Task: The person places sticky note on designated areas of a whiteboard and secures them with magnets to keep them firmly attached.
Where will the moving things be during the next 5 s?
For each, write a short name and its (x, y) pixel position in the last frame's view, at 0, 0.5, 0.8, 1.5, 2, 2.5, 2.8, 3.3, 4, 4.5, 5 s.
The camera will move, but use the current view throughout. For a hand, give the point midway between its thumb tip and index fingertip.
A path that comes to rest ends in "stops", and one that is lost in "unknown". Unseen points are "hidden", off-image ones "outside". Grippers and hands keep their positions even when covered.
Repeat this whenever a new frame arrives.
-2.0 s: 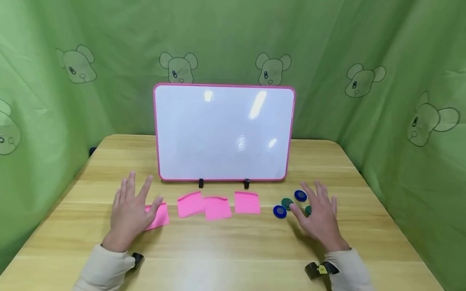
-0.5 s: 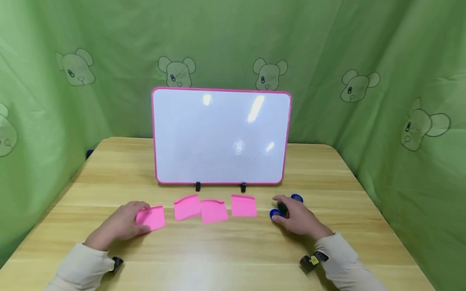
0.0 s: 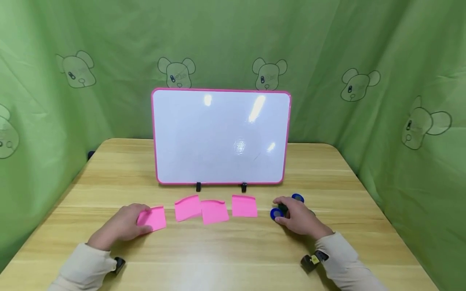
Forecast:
pink sticky note: (152, 219) (152, 219) (153, 219) (155, 212) (150, 208) (149, 204) (150, 202) (152, 196) (152, 186) (151, 180) (153, 177)
round blue magnet: (277, 214) (276, 213) (276, 213) (275, 213) (276, 210) (277, 205) (278, 203) (279, 199) (278, 189) (275, 182) (271, 177)
left hand: (165, 218) (163, 218) (163, 218) (162, 211) (157, 203) (155, 199) (156, 198) (155, 195) (155, 183) (154, 177) (157, 174)
right hand: (285, 210) (284, 211) (283, 211) (281, 211) (282, 208) (284, 204) (284, 202) (286, 199) (284, 189) (281, 183) (278, 177)

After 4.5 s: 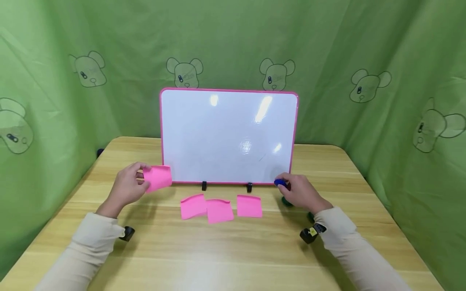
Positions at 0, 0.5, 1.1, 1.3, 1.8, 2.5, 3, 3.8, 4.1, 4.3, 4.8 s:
pink sticky note: (158, 178) (160, 175) (163, 170) (165, 169) (169, 166) (172, 160) (175, 154) (176, 151) (178, 149) (180, 149) (183, 146)
round blue magnet: (280, 183) (277, 178) (273, 172) (271, 170) (269, 167) (263, 160) (260, 154) (257, 144) (251, 141) (249, 138) (242, 136)
left hand: (161, 175) (164, 172) (167, 167) (168, 165) (172, 163) (175, 156) (179, 152) (180, 148) (181, 147) (184, 146) (187, 143)
right hand: (287, 183) (284, 178) (280, 172) (279, 171) (276, 168) (271, 162) (268, 155) (264, 146) (260, 142) (257, 139) (252, 136)

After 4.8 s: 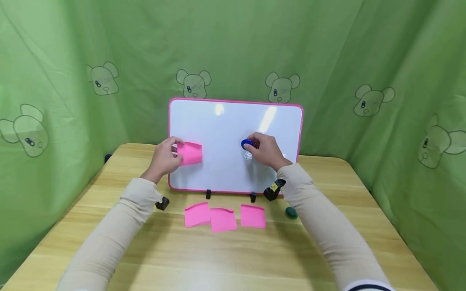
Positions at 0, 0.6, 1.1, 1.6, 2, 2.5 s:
pink sticky note: (189, 154) (193, 146) (194, 145) (196, 143) (197, 142) (198, 139)
round blue magnet: (247, 145) (240, 139) (236, 136) (229, 135) (222, 134) (212, 132)
left hand: (194, 151) (198, 145) (199, 142) (200, 140) (201, 139) (203, 136)
right hand: (257, 145) (251, 139) (246, 136) (240, 134) (234, 134) (225, 132)

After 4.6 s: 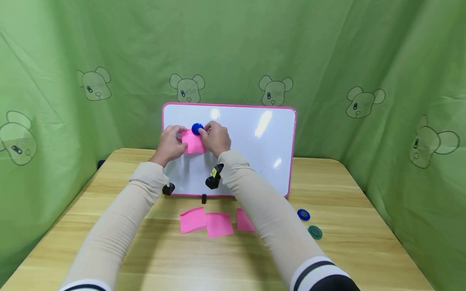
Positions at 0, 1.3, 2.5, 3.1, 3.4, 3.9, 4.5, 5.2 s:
left hand: (199, 139) (198, 144) (194, 174) (197, 190) (198, 196) (203, 205) (203, 215) (201, 219)
right hand: (213, 131) (229, 136) (275, 173) (292, 195) (297, 201) (296, 208) stops

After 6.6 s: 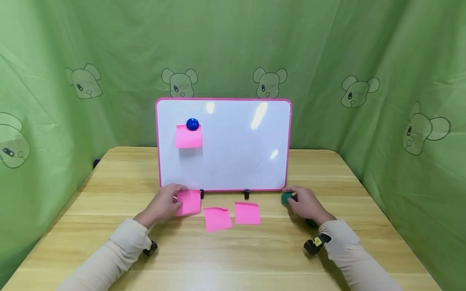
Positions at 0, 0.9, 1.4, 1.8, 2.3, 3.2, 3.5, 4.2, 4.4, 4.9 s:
pink sticky note: (188, 203) (193, 193) (198, 188) (201, 186) (205, 184) (212, 178) (214, 175) (219, 170) (220, 168) (221, 166)
round green magnet: (287, 198) (285, 191) (281, 186) (278, 184) (276, 180) (271, 172) (269, 169) (263, 163) (261, 161) (254, 157)
left hand: (197, 196) (201, 189) (205, 184) (208, 181) (213, 177) (218, 172) (220, 169) (225, 166) (226, 164) (228, 163)
right hand: (296, 194) (295, 187) (291, 184) (289, 181) (286, 178) (281, 170) (278, 168) (272, 162) (270, 160) (266, 157)

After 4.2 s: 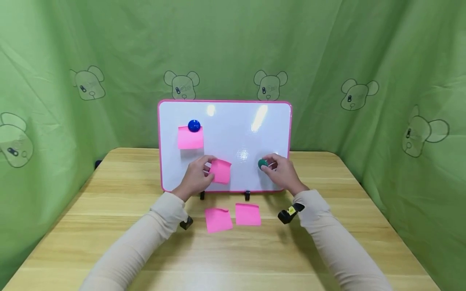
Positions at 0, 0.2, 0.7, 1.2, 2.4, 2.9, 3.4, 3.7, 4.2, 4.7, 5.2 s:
pink sticky note: (220, 171) (221, 169) (222, 167) (226, 163) (230, 152) (231, 148) (231, 144) (231, 141) (230, 138) stops
round green magnet: (264, 164) (261, 162) (255, 159) (252, 154) (244, 146) (241, 141) (237, 136) (235, 132) (233, 130) stops
left hand: (226, 167) (227, 165) (229, 164) (232, 160) (237, 149) (237, 144) (236, 141) (237, 138) (237, 136) stops
right hand: (273, 163) (271, 162) (267, 158) (264, 153) (258, 145) (255, 140) (251, 136) (250, 132) (249, 129) stops

